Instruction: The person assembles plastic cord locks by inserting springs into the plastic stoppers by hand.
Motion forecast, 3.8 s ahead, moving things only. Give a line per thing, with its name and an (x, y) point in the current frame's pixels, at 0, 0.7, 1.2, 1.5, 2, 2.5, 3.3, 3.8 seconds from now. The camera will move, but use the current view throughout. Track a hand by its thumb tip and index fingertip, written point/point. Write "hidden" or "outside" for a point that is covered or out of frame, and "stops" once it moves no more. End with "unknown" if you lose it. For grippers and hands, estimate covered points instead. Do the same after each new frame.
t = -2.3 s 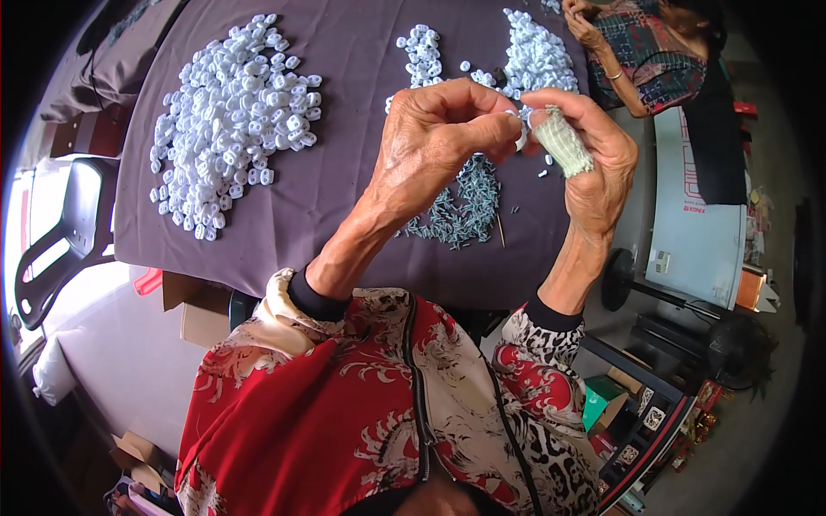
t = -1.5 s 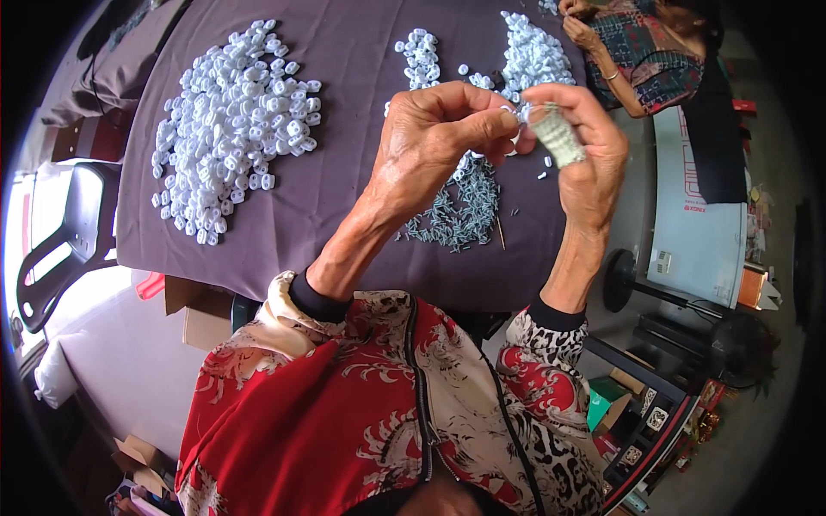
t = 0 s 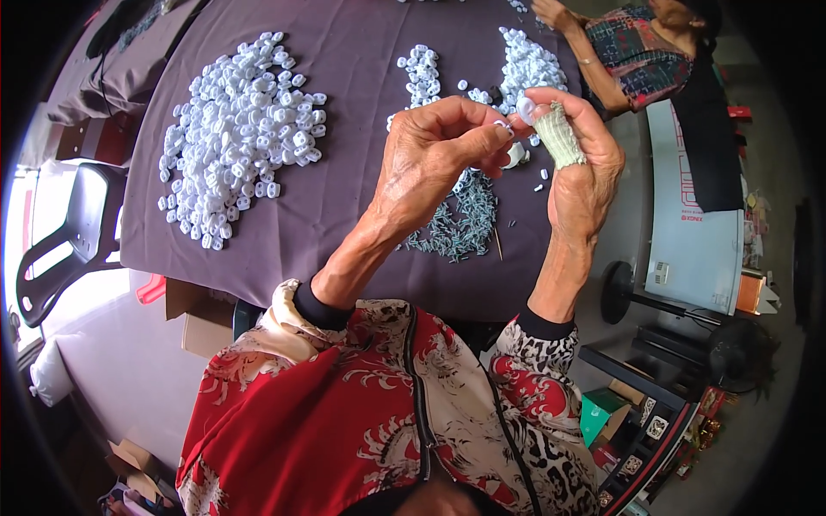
white plastic cord lock housing: (525, 108) (519, 107) (518, 113) (516, 116) (511, 118) (508, 123) stops
left hand: (504, 128)/(505, 132) (504, 130)/(504, 132) (502, 125)/(502, 136) (501, 133)/(502, 134) (502, 135)/(500, 136) (498, 130)/(498, 135) (488, 113)/(493, 124) (490, 115)/(496, 123)
right hand: (546, 121)/(533, 93) (539, 118)/(529, 91) (540, 126)/(524, 99) (531, 124)/(525, 99) (528, 127)/(522, 103) (523, 130)/(519, 110) (501, 142)/(506, 103) (502, 147)/(502, 108)

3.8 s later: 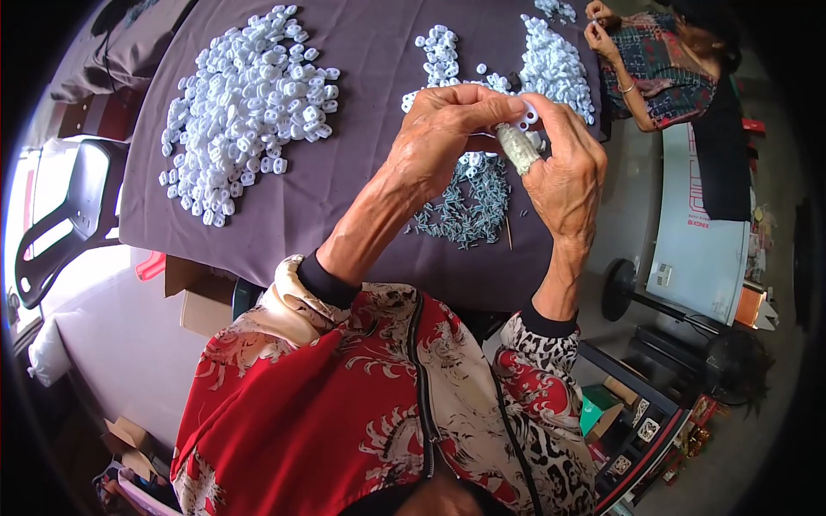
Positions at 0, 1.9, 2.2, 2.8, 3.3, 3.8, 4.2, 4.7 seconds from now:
white plastic cord lock housing: (528, 114) (521, 119) (529, 110) (558, 100) hidden hidden hidden hidden
left hand: (516, 101)/(519, 110) (510, 101)/(515, 115) (528, 114)/(529, 116) (529, 114)/(526, 115) (519, 108)/(521, 105) (529, 124)/(531, 109) (520, 103)/(527, 117) (519, 106)/(527, 111)
right hand: (524, 135)/(528, 96) (517, 131)/(525, 99) (543, 124)/(533, 100) (568, 112)/(556, 96) (552, 130)/(541, 102) (550, 121)/(542, 108) (548, 118)/(536, 107) (554, 119)/(546, 105)

